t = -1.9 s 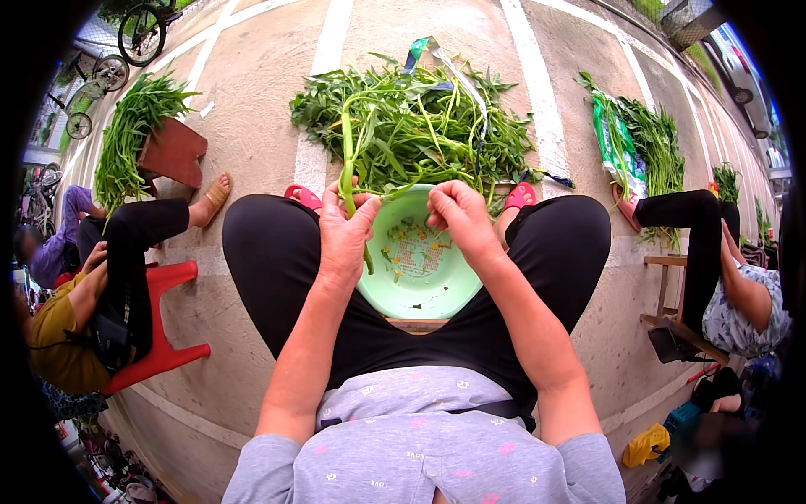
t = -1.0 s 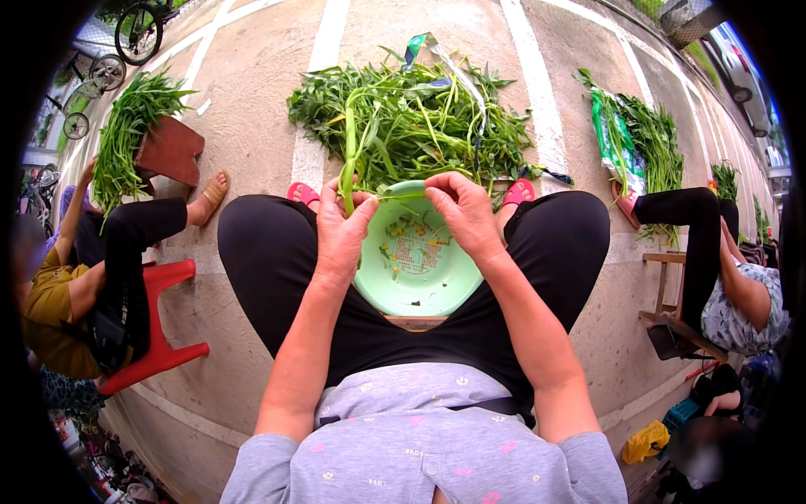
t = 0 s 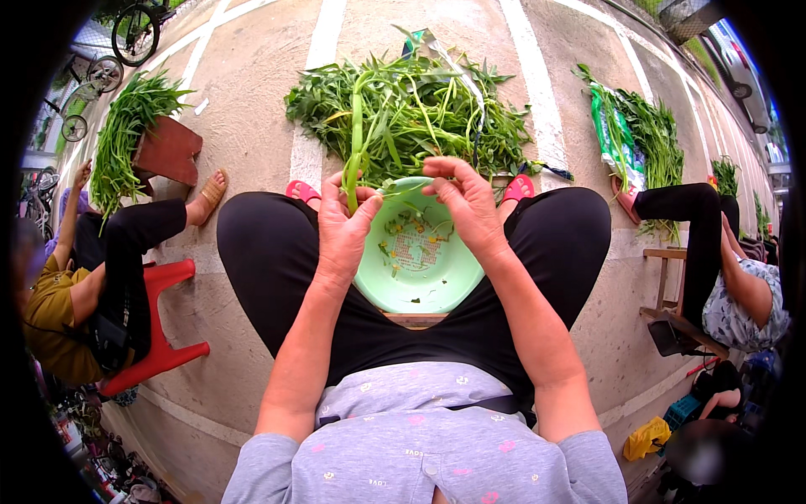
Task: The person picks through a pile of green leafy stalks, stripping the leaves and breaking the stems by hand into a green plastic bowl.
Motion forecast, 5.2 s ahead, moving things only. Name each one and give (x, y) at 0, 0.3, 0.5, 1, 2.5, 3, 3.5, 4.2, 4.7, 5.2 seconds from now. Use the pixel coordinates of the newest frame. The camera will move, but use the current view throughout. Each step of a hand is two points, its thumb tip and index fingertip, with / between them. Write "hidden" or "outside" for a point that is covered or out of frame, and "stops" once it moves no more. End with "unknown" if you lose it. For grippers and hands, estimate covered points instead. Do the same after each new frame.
green leafy stalk: (355, 149) (355, 149) (354, 150) (353, 150) (371, 151) (373, 152) (362, 153) (373, 157) stops
left hand: (378, 197)/(360, 173) (377, 198)/(360, 174) (378, 197)/(360, 173) (376, 198)/(358, 174) (388, 203)/(371, 178) (390, 202)/(374, 178) (382, 200)/(365, 178) (387, 205)/(372, 181) stops
right hand: (437, 181)/(430, 162) (429, 187)/(424, 183) (431, 184)/(428, 183) (445, 174)/(442, 169) (423, 194)/(426, 199) (451, 168)/(442, 189) (412, 206)/(412, 211) (409, 199)/(405, 204) (410, 208)/(418, 210) (414, 198)/(407, 197)

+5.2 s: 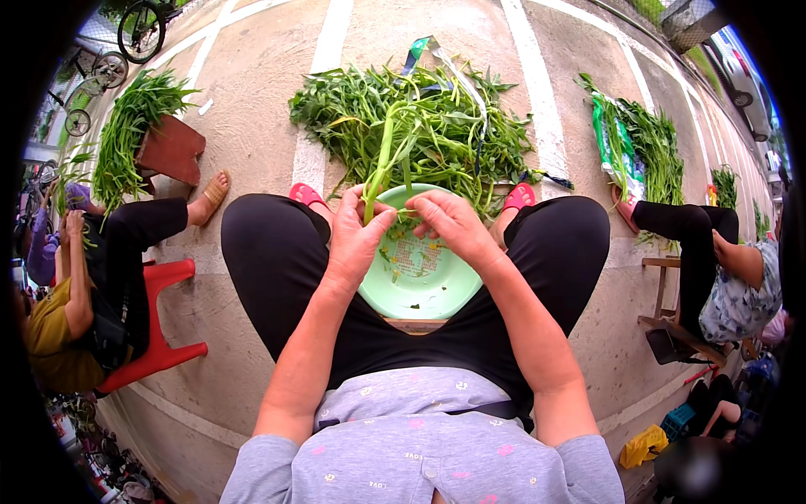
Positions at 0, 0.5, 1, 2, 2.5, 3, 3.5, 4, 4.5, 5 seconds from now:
green leafy stalk: (382, 166) (382, 164) (381, 164) (395, 165) (373, 164) (347, 160) (365, 163) (383, 166) stops
left hand: (392, 213)/(380, 189) (394, 211)/(381, 188) (392, 211)/(379, 188) (402, 215)/(389, 190) (387, 206)/(377, 185) (368, 196)/(353, 177) (382, 203)/(369, 183) (396, 210)/(381, 186) stops
right hand: (418, 204)/(411, 203) (417, 208)/(424, 215) (419, 206)/(415, 204) (443, 184)/(441, 198) (407, 221)/(402, 208) (408, 222)/(407, 220) (420, 199)/(423, 183) (410, 214)/(414, 207) (415, 202)/(415, 210) (414, 212)/(416, 210)

